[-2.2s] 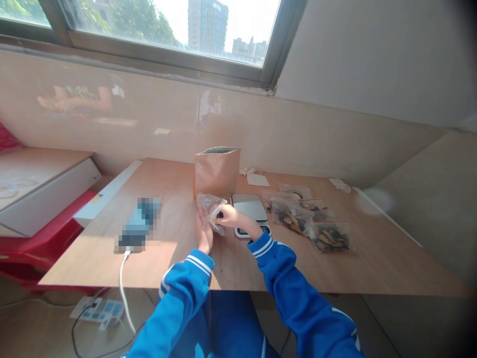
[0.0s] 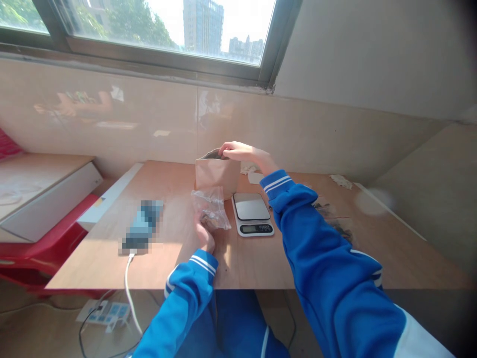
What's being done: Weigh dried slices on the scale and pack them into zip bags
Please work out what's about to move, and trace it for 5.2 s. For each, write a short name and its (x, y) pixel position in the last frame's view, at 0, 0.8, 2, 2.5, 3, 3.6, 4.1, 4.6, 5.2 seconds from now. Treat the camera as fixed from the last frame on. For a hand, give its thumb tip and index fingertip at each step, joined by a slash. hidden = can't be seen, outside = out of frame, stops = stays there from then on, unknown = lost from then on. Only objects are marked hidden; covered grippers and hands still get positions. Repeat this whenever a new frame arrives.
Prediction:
clear zip bag: (211, 208) (230, 201) (233, 203) (219, 206) (217, 209) (216, 210) (217, 209) (224, 206) (233, 202)
small dried slice: hidden hidden (237, 205) (228, 203) (226, 128) hidden hidden hidden hidden
left hand: (198, 212)/(206, 206) (225, 213)/(225, 207) (226, 214)/(223, 210) (214, 212)/(216, 211) (211, 214)/(213, 213) (211, 213)/(215, 204) (210, 213)/(215, 207) unknown
right hand: (225, 155)/(222, 155) (214, 153)/(211, 159) (229, 212)/(227, 200) (226, 203)/(225, 203) (226, 131)/(224, 132) (213, 149)/(214, 157) (212, 147)/(216, 159) (219, 149)/(215, 150) (249, 182)/(243, 190)

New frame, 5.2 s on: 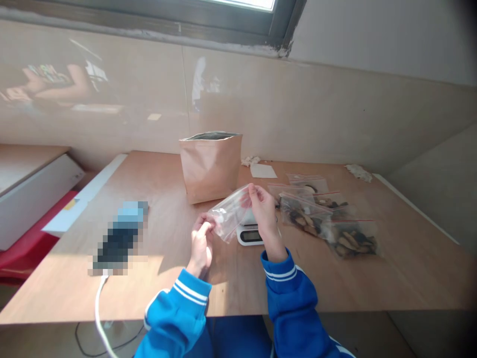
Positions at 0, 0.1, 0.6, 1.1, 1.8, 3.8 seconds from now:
clear zip bag: (230, 212) (224, 203) (212, 226) (209, 232) (200, 252) (200, 252)
clear zip bag: (303, 217) (303, 217) (303, 217) (301, 216) (228, 234) (209, 210)
bunch of dark dried slices: hidden hidden hidden (302, 218) hidden (215, 213)
left hand: (213, 222)/(209, 220) (215, 224)/(210, 219) (199, 249)/(188, 236) (210, 245)/(210, 225) (248, 260)/(253, 265) (207, 212)/(211, 206)
right hand: (251, 183)/(244, 191) (249, 191)/(244, 194) (232, 240)/(239, 228) (302, 205)/(301, 200) (246, 244)/(249, 245) (202, 211)/(204, 197)

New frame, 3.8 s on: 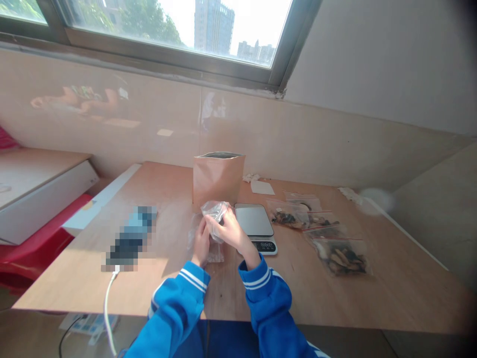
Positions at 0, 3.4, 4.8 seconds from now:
clear zip bag: (214, 217) (209, 217) (206, 209)
bunch of dark dried slices: (219, 220) (219, 220) (232, 205)
left hand: (212, 218)/(215, 214) (203, 219)/(204, 215) (207, 219)/(202, 215)
right hand: (208, 216)/(210, 204) (215, 219)/(217, 217) (234, 205)/(236, 205)

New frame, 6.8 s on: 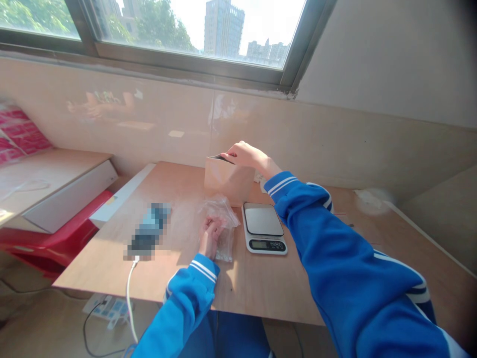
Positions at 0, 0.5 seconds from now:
clear zip bag: (221, 214) (229, 220)
left hand: (221, 221)/(216, 219) (226, 230)/(225, 219)

